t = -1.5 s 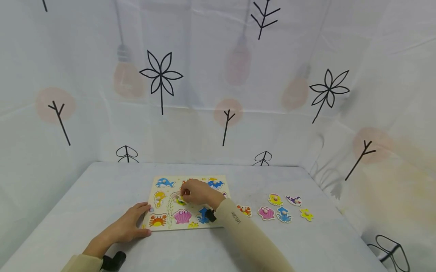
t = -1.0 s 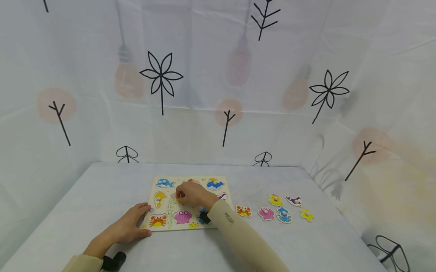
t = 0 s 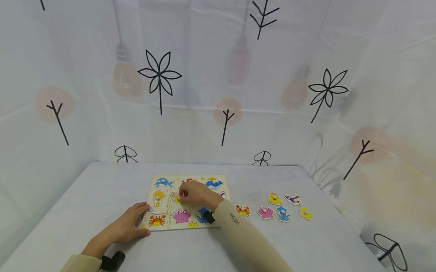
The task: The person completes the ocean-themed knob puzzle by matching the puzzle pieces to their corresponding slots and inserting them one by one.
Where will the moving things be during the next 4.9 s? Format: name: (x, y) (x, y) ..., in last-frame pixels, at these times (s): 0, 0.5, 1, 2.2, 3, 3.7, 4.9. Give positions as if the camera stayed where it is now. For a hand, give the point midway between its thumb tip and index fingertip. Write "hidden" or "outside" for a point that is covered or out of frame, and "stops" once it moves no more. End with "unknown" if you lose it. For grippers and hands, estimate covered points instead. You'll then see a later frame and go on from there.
round yellow fish puzzle piece: (274, 199) (274, 199) (274, 199) hidden (275, 199) (275, 200) (264, 198)
right hand: (186, 200) (203, 199) (219, 201) (264, 198) (278, 199) (279, 199) (269, 198)

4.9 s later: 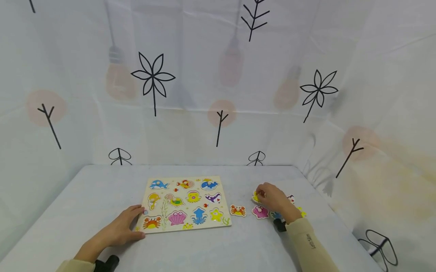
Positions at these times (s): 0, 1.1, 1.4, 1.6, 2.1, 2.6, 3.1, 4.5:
round yellow fish puzzle piece: (258, 198) (234, 199) (220, 196) (213, 196) (200, 195) (193, 197) stops
right hand: (264, 197) (237, 198) (225, 196) (218, 196) (207, 195) (199, 196) (196, 197) (212, 199)

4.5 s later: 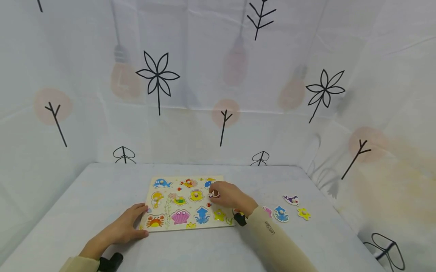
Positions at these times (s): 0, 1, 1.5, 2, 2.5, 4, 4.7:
purple and white whale puzzle piece: (292, 199) (292, 199) (292, 199) (292, 199) (291, 199) (269, 194) (236, 192)
right hand: (215, 199) (268, 200) (287, 200) (297, 201) (298, 202) (276, 196) (243, 193)

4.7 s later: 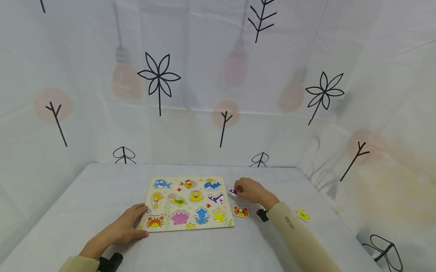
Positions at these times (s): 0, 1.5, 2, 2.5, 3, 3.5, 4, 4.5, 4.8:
purple and white whale puzzle piece: (236, 193) (216, 198) stops
right hand: (242, 194) (220, 202) (221, 201) (230, 201) (241, 208) (245, 213) stops

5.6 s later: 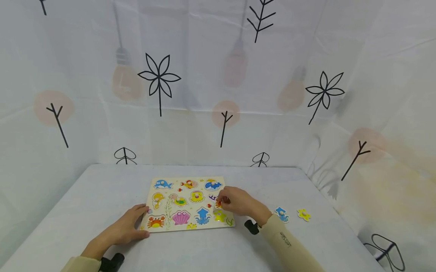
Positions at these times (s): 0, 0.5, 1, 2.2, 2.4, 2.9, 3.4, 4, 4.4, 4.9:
orange crab puzzle piece: (223, 203) (206, 204) (184, 207) (156, 220) stops
right hand: (226, 206) (209, 207) (187, 210) (159, 222) (158, 222) (157, 224) (161, 221) (189, 216) (207, 214) (230, 212)

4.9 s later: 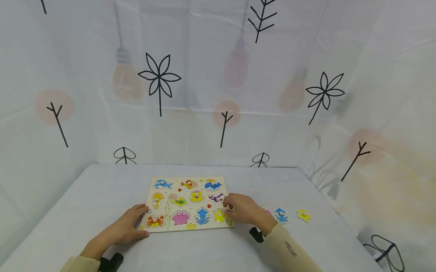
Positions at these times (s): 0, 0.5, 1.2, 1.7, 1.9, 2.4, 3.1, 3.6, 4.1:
pink seashell puzzle piece: (266, 212) (265, 213) (264, 214) (264, 214) (264, 214) (263, 214) (252, 212) (238, 210) (222, 207)
right hand: (230, 212) (253, 209) (266, 214) (268, 214) (268, 214) (268, 214) (256, 212) (241, 211) (224, 209)

